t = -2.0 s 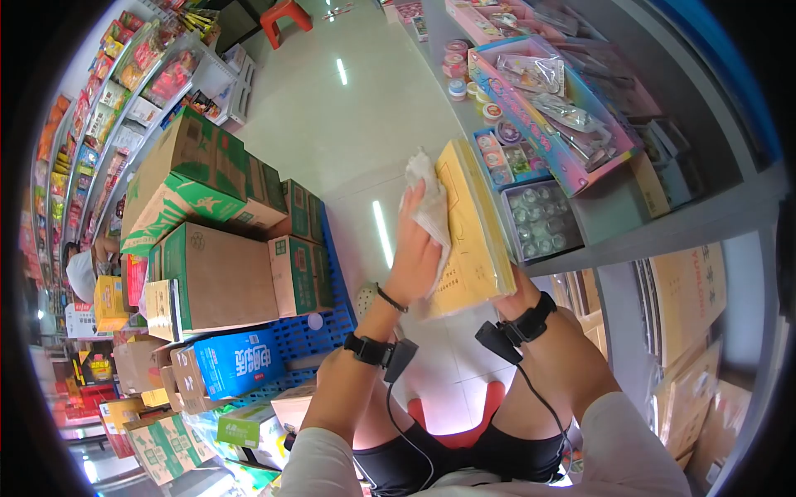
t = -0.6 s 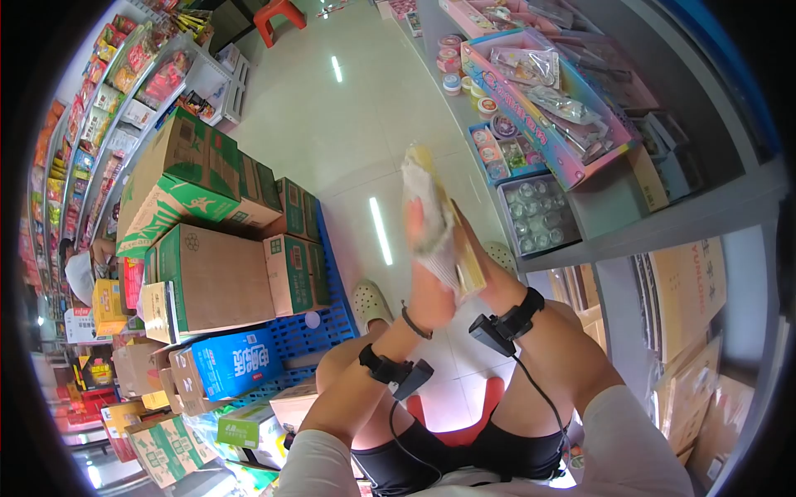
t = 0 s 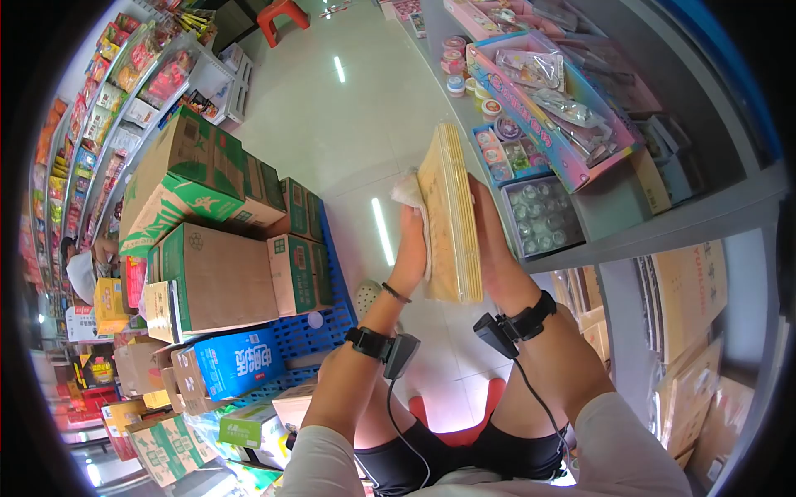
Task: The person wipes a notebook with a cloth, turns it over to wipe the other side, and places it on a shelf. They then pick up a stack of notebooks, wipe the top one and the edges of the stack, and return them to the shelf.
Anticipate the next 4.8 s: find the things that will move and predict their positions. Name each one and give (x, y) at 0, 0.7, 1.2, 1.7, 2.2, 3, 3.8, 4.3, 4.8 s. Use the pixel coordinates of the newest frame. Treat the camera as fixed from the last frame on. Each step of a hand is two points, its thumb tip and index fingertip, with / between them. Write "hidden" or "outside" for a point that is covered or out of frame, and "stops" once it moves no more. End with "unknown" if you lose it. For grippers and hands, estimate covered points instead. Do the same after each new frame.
stack of yellow notebooks: (448, 214) (462, 212) (455, 221) (460, 206) (393, 191) (406, 239) (381, 239) (368, 214) (369, 184)
white cloth: (412, 199) (451, 226) (409, 193) (381, 229) (317, 214) (330, 200) (307, 195) (294, 220) (275, 245)
left hand: (417, 204)/(427, 188) (464, 267)/(461, 221) (419, 221)/(416, 190) (381, 210)/(392, 215) (311, 203)/(327, 200) (328, 209)/(334, 230) (302, 207)/(317, 213) (287, 211)/(306, 199) (266, 221)/(284, 197)
right hand: (473, 172)/(438, 181) (440, 210)/(452, 176) (487, 215)/(465, 203) (508, 202)/(490, 188) (460, 188)/(451, 163) (439, 245)/(421, 203) (404, 243)/(397, 202) (413, 222)/(410, 179) (439, 186)/(436, 168)

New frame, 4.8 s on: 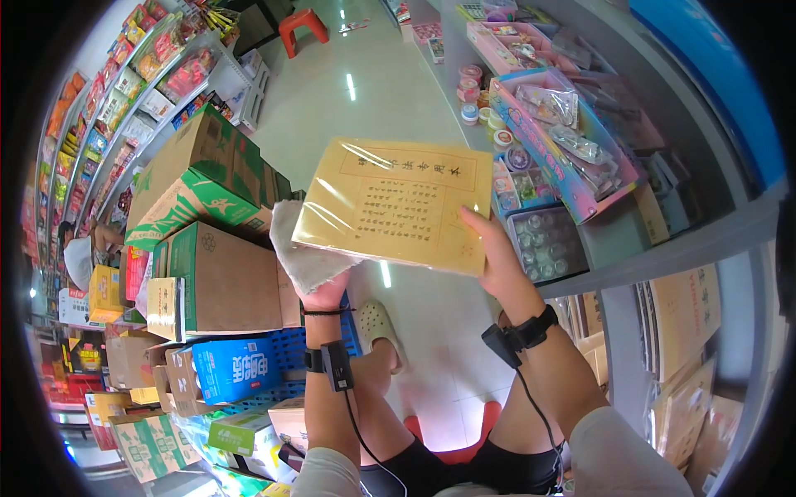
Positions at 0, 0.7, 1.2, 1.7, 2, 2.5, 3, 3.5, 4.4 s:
stack of yellow notebooks: (398, 204) (363, 238) (394, 195) (357, 240) (349, 239) (384, 204) (369, 247) (378, 220) (407, 225)
white cloth: (302, 253) (356, 255) (393, 256) (384, 254) (378, 254) (369, 252) (371, 269) (374, 284) (342, 225)
left hand: (296, 229)/(314, 208) (315, 270)/(340, 246) (421, 250)/(422, 225) (337, 259)/(365, 235) (348, 274)/(373, 250) (365, 248)/(372, 221) (311, 259)/(336, 235) (343, 248)/(376, 227) (344, 225)/(340, 225)
right hand: (465, 211)/(460, 195) (431, 236)/(426, 222) (449, 215)/(446, 212) (421, 244)/(426, 231) (415, 249)/(421, 230) (443, 224)/(436, 229) (427, 247)/(432, 225) (441, 216)/(443, 203) (445, 224)/(466, 173)

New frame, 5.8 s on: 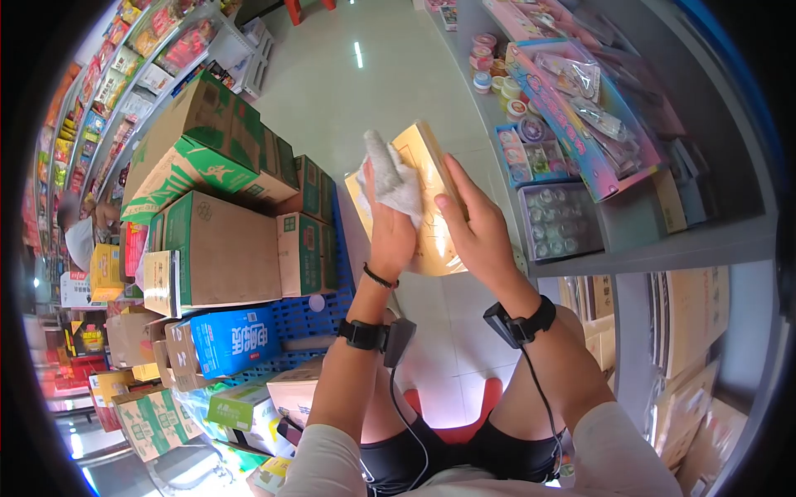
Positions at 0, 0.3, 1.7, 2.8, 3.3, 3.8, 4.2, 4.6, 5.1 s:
stack of yellow notebooks: (413, 203) (423, 182) (499, 203) (488, 205) (469, 237) (506, 186) (485, 217) (464, 220) (495, 186)
white cloth: (393, 183) (442, 189) (414, 184) (449, 206) (452, 205) (477, 213) (434, 186) (442, 197) (476, 215)
left hand: (406, 191)/(393, 159) (459, 227)/(452, 181) (414, 193)/(414, 185) (450, 205)/(458, 197) (456, 212)/(464, 199) (475, 229)/(479, 207) (440, 192)/(436, 175) (460, 227)/(459, 206) (475, 233)/(473, 199)
right hand: (442, 198)/(453, 157) (473, 174)/(481, 146) (504, 225)/(492, 200) (466, 194)/(456, 191) (461, 224)/(455, 231) (509, 184)/(496, 185) (490, 216)/(466, 204) (454, 210)/(441, 205) (497, 197)/(485, 177)

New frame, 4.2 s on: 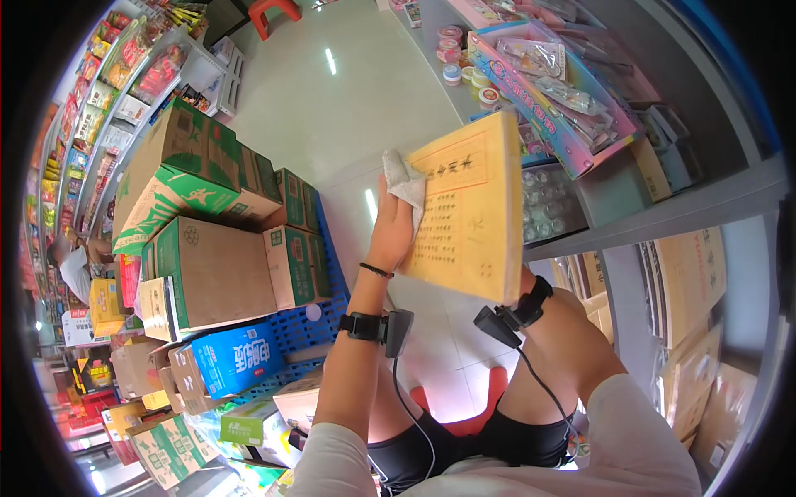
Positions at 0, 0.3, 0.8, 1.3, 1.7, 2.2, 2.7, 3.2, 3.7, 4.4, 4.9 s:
stack of yellow notebooks: (459, 207) (441, 214) (465, 176) (459, 201) (409, 233) (455, 186) (450, 192) (439, 214) (485, 185) (460, 207) (467, 203)
white cloth: (405, 184) (415, 193) (449, 207) (377, 181) (386, 196) (445, 214) (371, 195) (372, 196) (426, 204) (436, 198) (403, 194)
left hand: (411, 189)/(407, 173) (436, 221)/(434, 200) (450, 225)/(445, 191) (395, 185)/(379, 161) (408, 210)/(407, 192) (443, 240)/(442, 202) (377, 195)/(377, 178) (370, 193)/(373, 187) (427, 203)/(422, 191) (460, 222)/(433, 178) (403, 204)/(414, 202)
right hand: (462, 206)/(439, 197) (428, 205)/(416, 201) (468, 187)/(455, 169) (481, 216)/(449, 196) (414, 214)/(401, 221) (437, 206)/(432, 197) (504, 205)/(470, 189) (505, 226)/(469, 211) (497, 168)/(466, 162) (495, 191)/(467, 185) (477, 186)/(451, 183)

